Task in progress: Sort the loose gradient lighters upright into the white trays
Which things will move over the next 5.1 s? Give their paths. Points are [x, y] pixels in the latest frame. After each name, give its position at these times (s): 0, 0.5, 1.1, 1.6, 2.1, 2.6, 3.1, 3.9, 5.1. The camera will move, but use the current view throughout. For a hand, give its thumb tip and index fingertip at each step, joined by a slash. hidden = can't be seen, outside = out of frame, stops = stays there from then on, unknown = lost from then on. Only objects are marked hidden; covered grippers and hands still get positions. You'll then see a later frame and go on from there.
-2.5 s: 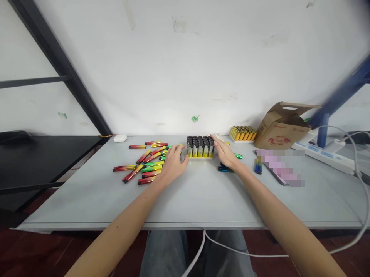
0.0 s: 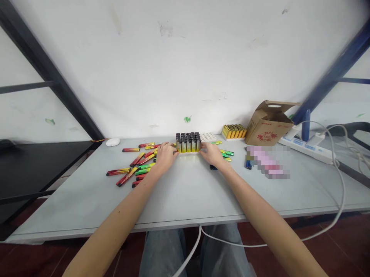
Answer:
tray of black-yellow lighters: [188, 144] [187, 140] [183, 134] stops
white slotted tray: [208, 137] [208, 137] [206, 137] [207, 141] [205, 144] [200, 150] [196, 157] [189, 161] [190, 161]
left hand: [177, 152]/[177, 155] [175, 148]/[176, 150] [186, 157]/[184, 154] [192, 155]/[186, 149] [194, 150]/[187, 149] [197, 147]/[188, 147] [192, 149]/[191, 148] [185, 169]/[184, 156] [162, 153]/[163, 154]
right hand: [201, 151]/[198, 147] [198, 150]/[196, 146] [199, 149]/[200, 138] [205, 149]/[204, 144] [207, 151]/[206, 150] [205, 157]/[202, 157] [200, 160]/[194, 155] [198, 166]/[197, 154] [201, 156]/[202, 152]

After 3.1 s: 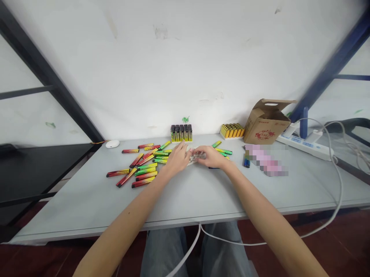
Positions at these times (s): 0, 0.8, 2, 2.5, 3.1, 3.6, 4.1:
green-yellow gradient lighter: hidden hidden [155, 148] [171, 146] [185, 166] [170, 152] [173, 150]
left hand: [190, 149]/[189, 148] [183, 169]/[183, 156] [160, 154]/[161, 154] [166, 145]/[168, 152] [189, 162]/[192, 169] [175, 150]/[175, 151] [172, 140]/[174, 151]
right hand: [198, 159]/[192, 155] [197, 166]/[195, 153] [199, 155]/[200, 152] [198, 152]/[196, 150] [187, 158]/[188, 160] [204, 139]/[197, 147] [203, 139]/[197, 150]

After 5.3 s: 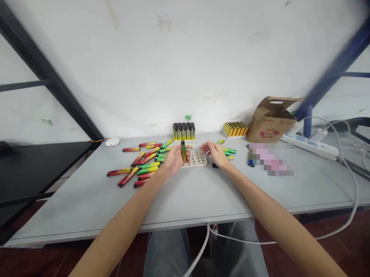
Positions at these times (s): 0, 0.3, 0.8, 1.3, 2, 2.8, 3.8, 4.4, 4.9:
green-yellow gradient lighter: [220, 143] [220, 143] [220, 143] [220, 143] [220, 143] [207, 145] [209, 143] [207, 145] [195, 152]
left hand: [182, 143]/[191, 148] [183, 142]/[184, 143] [184, 146]/[183, 145] [183, 146]/[184, 144] [182, 150]/[183, 152] [181, 153]/[177, 157] [190, 156]/[192, 152] [193, 160]/[196, 160] [200, 157]/[199, 160]
right hand: [207, 139]/[200, 149] [202, 145]/[198, 150] [195, 166]/[192, 154] unknown

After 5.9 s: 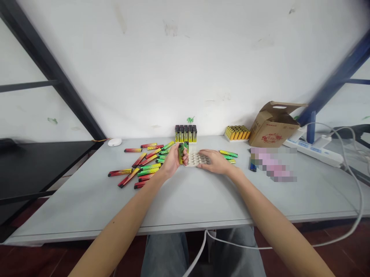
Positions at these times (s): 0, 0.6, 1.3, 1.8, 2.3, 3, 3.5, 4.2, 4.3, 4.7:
green-yellow gradient lighter: [181, 154] [178, 154] [181, 155] [184, 154] [189, 155] [194, 159] [198, 145] [192, 147] stops
green-yellow gradient lighter: [228, 153] [228, 153] [228, 153] [228, 153] [228, 153] [228, 153] [228, 153] [228, 153] [228, 153] [221, 151]
left hand: [179, 143]/[184, 153] [180, 147]/[182, 152] [181, 147]/[183, 154] [183, 146]/[188, 153] [192, 149]/[196, 151] [199, 159]/[203, 160] [179, 148]/[179, 144] [186, 160]/[183, 159] [187, 161]/[183, 160] [187, 161]/[185, 154]

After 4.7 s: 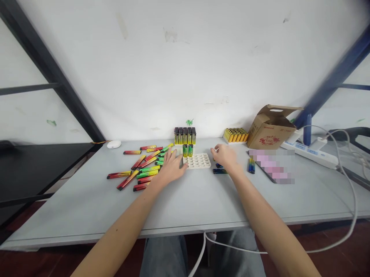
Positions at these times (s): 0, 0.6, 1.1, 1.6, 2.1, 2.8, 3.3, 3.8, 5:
green-yellow gradient lighter: [220, 153] [211, 151] [210, 149] [213, 139] [216, 141] [217, 145] [214, 146] [209, 148] [202, 147]
right hand: [213, 148]/[215, 149] [214, 147]/[212, 145] [209, 152]/[212, 152] [215, 141]/[213, 142] [213, 137]/[210, 141] [217, 135]/[219, 146] [212, 139]/[214, 147] [207, 141]/[209, 151] [200, 147]/[199, 142]

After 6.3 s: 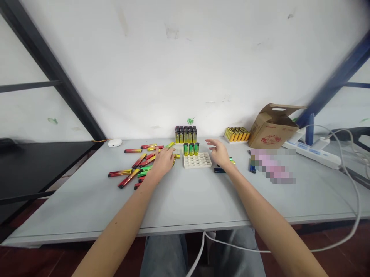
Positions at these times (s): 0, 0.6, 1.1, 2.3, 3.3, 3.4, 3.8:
left hand: [172, 155]/[176, 151] [171, 155]/[171, 155] [171, 153]/[172, 153] [175, 139]/[175, 142] [178, 142]/[181, 154] [178, 143]/[179, 155] [177, 146]/[179, 154]
right hand: [212, 151]/[205, 142] [213, 152]/[205, 139] [212, 148]/[208, 132] [229, 133]/[217, 124] [225, 134]/[208, 129] stops

